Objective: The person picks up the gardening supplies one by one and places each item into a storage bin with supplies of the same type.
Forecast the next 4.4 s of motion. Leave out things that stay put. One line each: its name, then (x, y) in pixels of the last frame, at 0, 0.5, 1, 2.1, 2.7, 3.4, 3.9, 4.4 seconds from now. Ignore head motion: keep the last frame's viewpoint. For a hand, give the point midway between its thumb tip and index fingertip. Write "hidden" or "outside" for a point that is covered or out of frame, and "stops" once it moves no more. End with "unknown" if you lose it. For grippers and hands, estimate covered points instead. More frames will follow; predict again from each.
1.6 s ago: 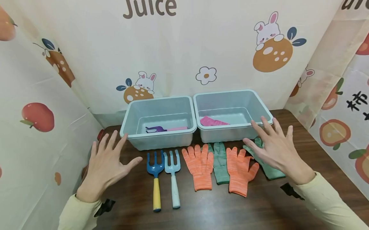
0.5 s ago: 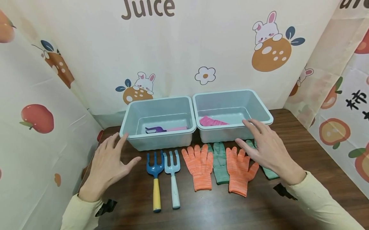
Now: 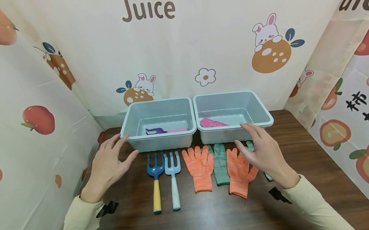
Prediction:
right hand: (240, 135) (229, 138) (223, 143) (205, 160) (197, 167) (190, 175) (185, 179) (182, 181)

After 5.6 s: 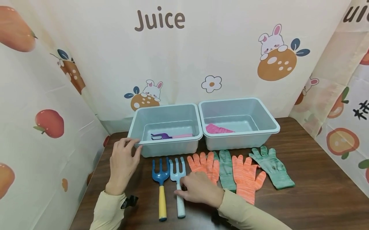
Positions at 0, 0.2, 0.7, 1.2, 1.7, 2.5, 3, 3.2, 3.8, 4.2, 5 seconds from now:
light blue hand fork: (179, 186) (179, 186) (180, 185) (187, 182) (193, 176) (192, 168) (192, 167) (192, 168) (191, 168) (191, 165) (189, 161)
right hand: (180, 195) (179, 195) (181, 195) (190, 191) (194, 181) (194, 171) (195, 171) (195, 171) (195, 171) (195, 169) (193, 165)

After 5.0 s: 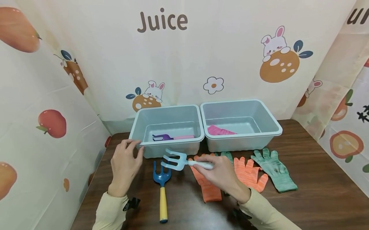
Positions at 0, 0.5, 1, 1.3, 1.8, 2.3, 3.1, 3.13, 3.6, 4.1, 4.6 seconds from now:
light blue hand fork: (191, 163) (190, 159) (191, 155) (191, 151) (191, 142) (188, 138) (184, 136) (185, 136) (183, 135) (182, 131) (181, 129)
right hand: (195, 166) (194, 162) (195, 158) (196, 154) (198, 145) (194, 141) (190, 138) (189, 138) (188, 136) (188, 132) (186, 129)

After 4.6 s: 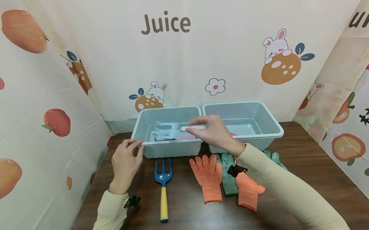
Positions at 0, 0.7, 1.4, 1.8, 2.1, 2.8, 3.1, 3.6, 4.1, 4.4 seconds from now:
light blue hand fork: (183, 129) (178, 127) (175, 123) (175, 121) (176, 121) (177, 123) (178, 126) (176, 129) (177, 133) (177, 135)
right hand: (187, 130) (182, 127) (177, 122) (176, 120) (177, 120) (177, 122) (177, 126) (176, 129) stops

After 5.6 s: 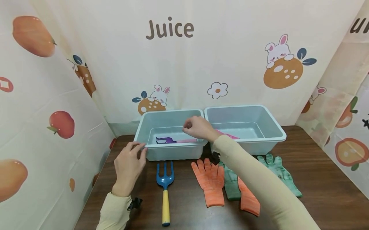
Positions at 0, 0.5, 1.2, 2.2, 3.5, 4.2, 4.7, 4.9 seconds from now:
right hand: (182, 130) (183, 126) (183, 125) (185, 128) (173, 149) (168, 162) (167, 168) (166, 170)

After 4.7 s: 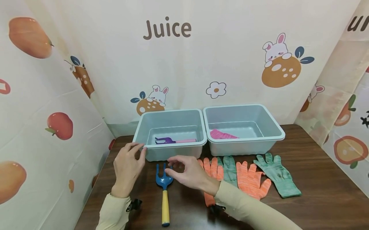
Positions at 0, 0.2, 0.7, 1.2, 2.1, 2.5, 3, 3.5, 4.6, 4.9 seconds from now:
right hand: (165, 169) (165, 170) (165, 180) (162, 189) (161, 201) (162, 204) (164, 204) (168, 203) (173, 201) (174, 199)

